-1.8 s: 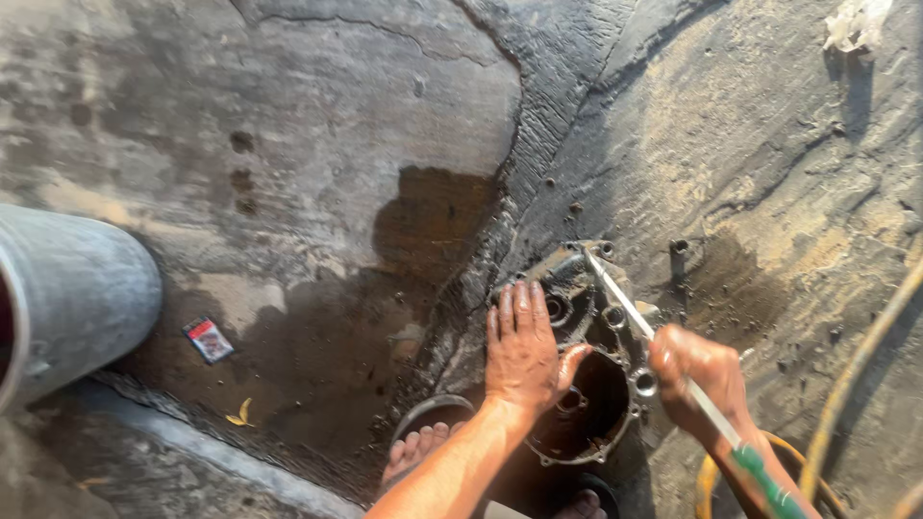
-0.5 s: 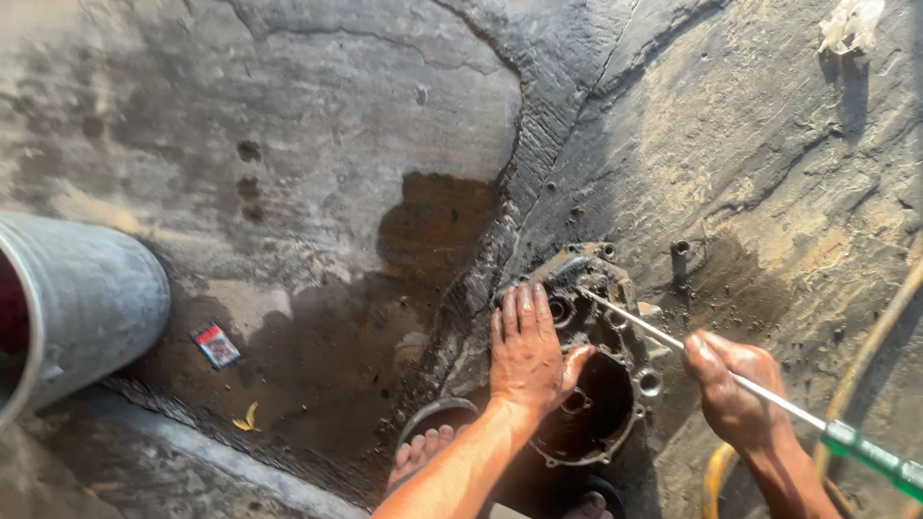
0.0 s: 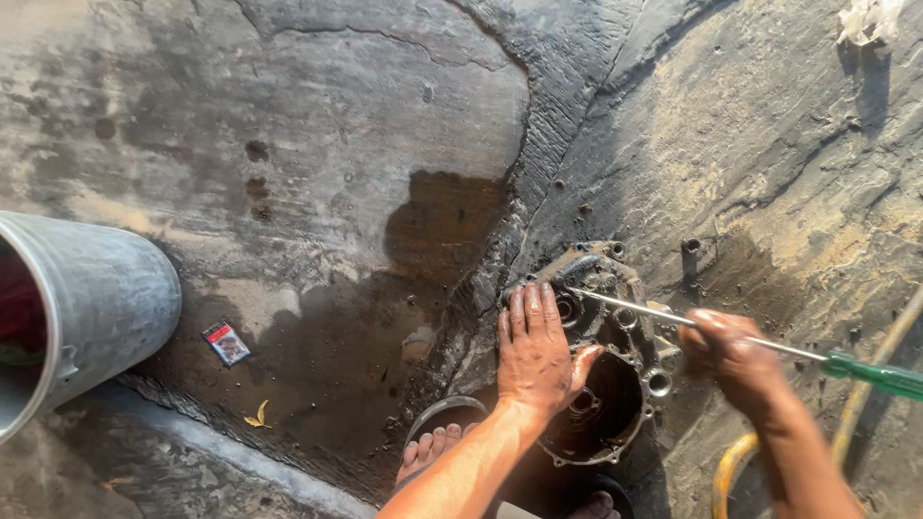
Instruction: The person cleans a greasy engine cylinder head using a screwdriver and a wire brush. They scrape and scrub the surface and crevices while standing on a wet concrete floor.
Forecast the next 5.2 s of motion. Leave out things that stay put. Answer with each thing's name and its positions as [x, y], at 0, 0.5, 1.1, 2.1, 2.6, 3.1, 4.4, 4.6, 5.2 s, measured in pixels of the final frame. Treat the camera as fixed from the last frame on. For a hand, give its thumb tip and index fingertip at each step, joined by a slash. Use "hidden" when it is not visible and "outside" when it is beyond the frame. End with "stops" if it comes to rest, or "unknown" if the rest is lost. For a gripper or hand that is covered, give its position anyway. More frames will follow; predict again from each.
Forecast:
long green-handled screwdriver: [747, 340] [735, 341] [739, 354] [796, 418] [791, 454] [785, 379] [872, 254] [882, 329] [865, 419]
left hand: [598, 350]/[540, 288] [598, 351]/[539, 289] [597, 351]/[535, 288] [547, 388]/[502, 319] [548, 385]/[508, 317] [545, 385]/[509, 317] [543, 379]/[504, 312] stops
right hand: [696, 318]/[708, 352] [688, 313]/[702, 341] [695, 320]/[697, 356] [882, 446]/[905, 424] outside outside outside [919, 351]/[896, 345] outside/[910, 473]

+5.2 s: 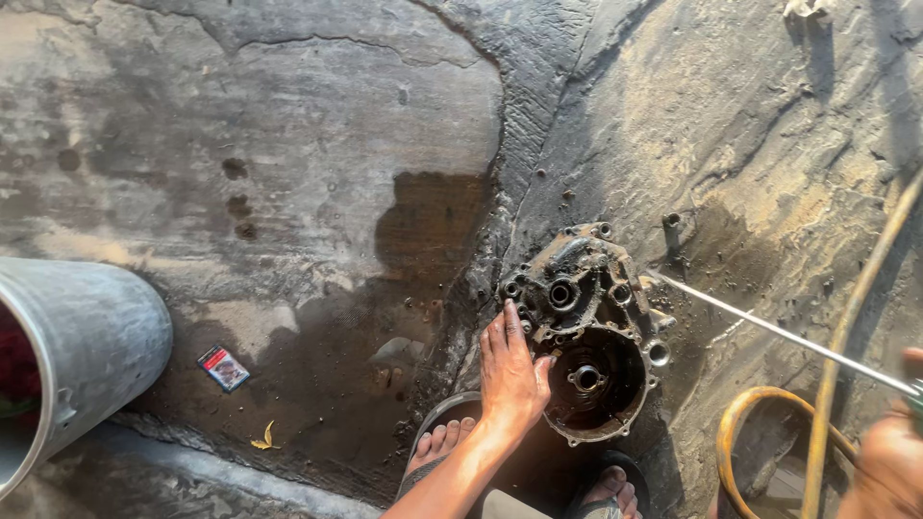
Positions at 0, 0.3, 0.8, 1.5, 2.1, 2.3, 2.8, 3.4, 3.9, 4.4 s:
long green-handled screwdriver: [844, 359] [746, 407] [692, 418] [700, 404] [679, 439] [688, 444] [699, 432] [699, 383] [668, 409] [671, 426]
right hand: [913, 410]/[888, 401] [894, 484]/[856, 481] [839, 503]/[822, 511] [813, 500]/[804, 490] [730, 493]/[750, 502] [780, 500]/[772, 507] [831, 502]/[807, 503] [831, 427]/[807, 430] [777, 474]/[760, 462] [754, 496]/[761, 491]

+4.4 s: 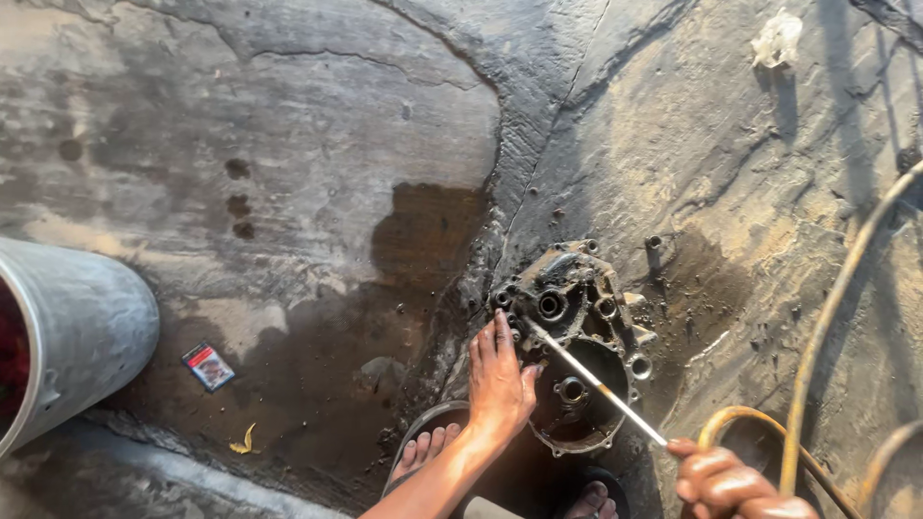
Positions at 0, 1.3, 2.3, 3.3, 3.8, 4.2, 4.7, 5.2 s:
long green-handled screwdriver: [653, 435] [625, 408] [650, 424] [705, 258] [696, 363] [661, 386] [651, 407] [730, 396]
right hand: [729, 502]/[736, 498] [685, 478]/[683, 484] [746, 515]/[742, 518] [783, 191]/[784, 217] [797, 354]/[784, 380] [757, 389]/[751, 408] [735, 451]/[741, 467] [824, 454]/[815, 467]

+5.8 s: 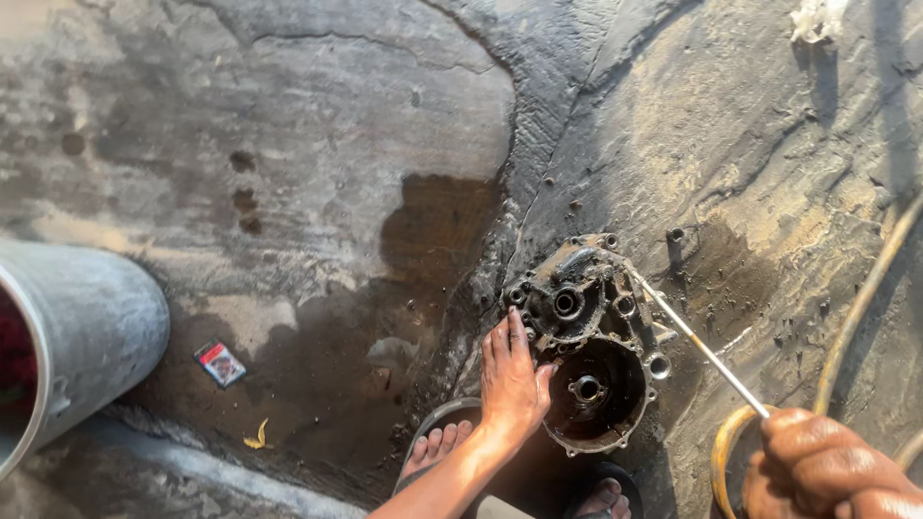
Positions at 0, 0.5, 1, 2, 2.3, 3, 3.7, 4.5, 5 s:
long green-handled screwdriver: [756, 405] [732, 396] [729, 388] [768, 370] [747, 353] [762, 344] [765, 371] [642, 423] [653, 394]
right hand: [819, 505]/[839, 487] [857, 472]/[831, 472] [840, 466]/[819, 468] outside/[888, 430] [887, 376]/[852, 399] [918, 367]/[879, 392] outside/[879, 436] [658, 518]/[665, 508] outside/[666, 510]

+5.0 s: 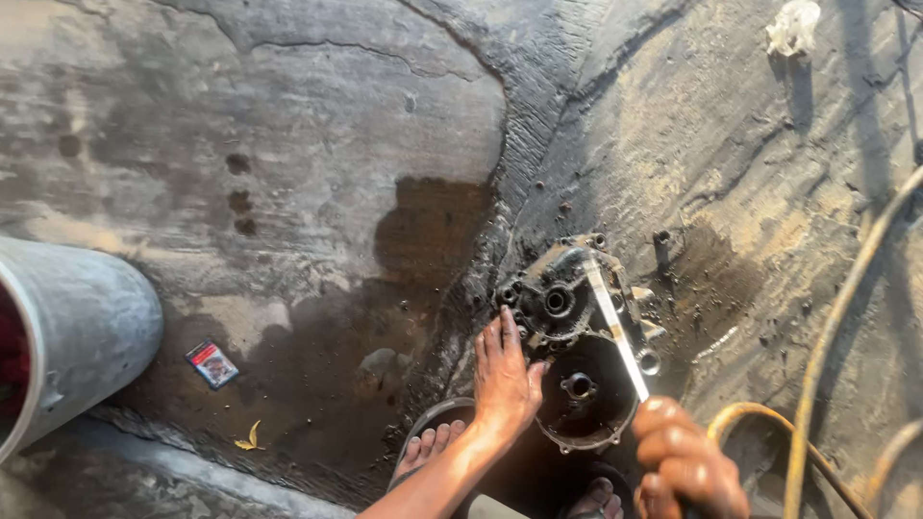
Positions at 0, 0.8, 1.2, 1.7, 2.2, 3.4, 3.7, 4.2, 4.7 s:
long green-handled screwdriver: [640, 389] [733, 370] [682, 408] [736, 384] [773, 332] [735, 359] [708, 379] [642, 392] [743, 397]
right hand: [643, 516]/[653, 501] [848, 405]/[823, 433] [774, 460]/[747, 470] [858, 423]/[817, 444] [922, 341]/[893, 376] [866, 388]/[832, 411] [819, 439]/[808, 450] [640, 494]/[667, 476] [877, 473]/[856, 474]

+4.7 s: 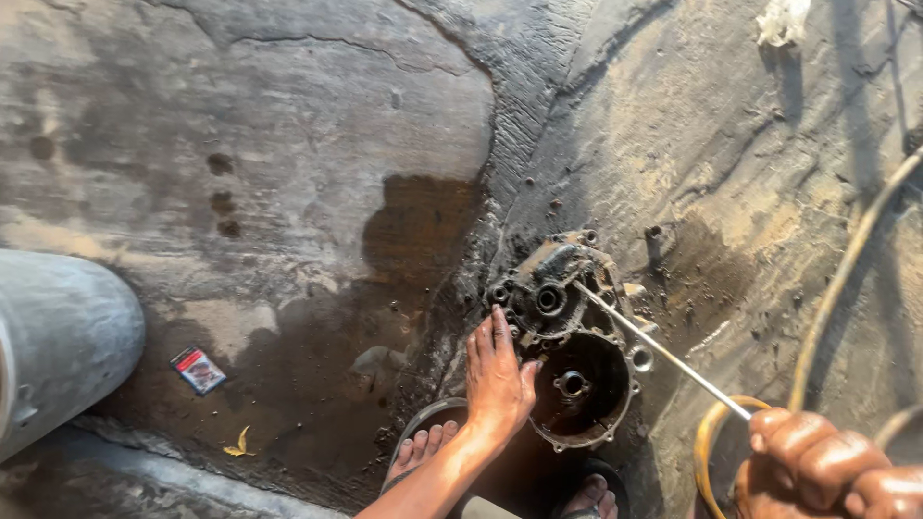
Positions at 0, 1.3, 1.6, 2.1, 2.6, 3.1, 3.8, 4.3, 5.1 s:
long green-handled screwdriver: [736, 408] [722, 376] [709, 367] [722, 363] [734, 386] [740, 369] [666, 396] [661, 413] [765, 478]
right hand: [872, 487]/[851, 488] [799, 390]/[777, 408] [695, 421]/[749, 430] [797, 375]/[787, 391] [834, 414]/[810, 434] [827, 390]/[820, 405] [727, 483]/[696, 472] [668, 449]/[670, 448] [801, 517]/[763, 486]

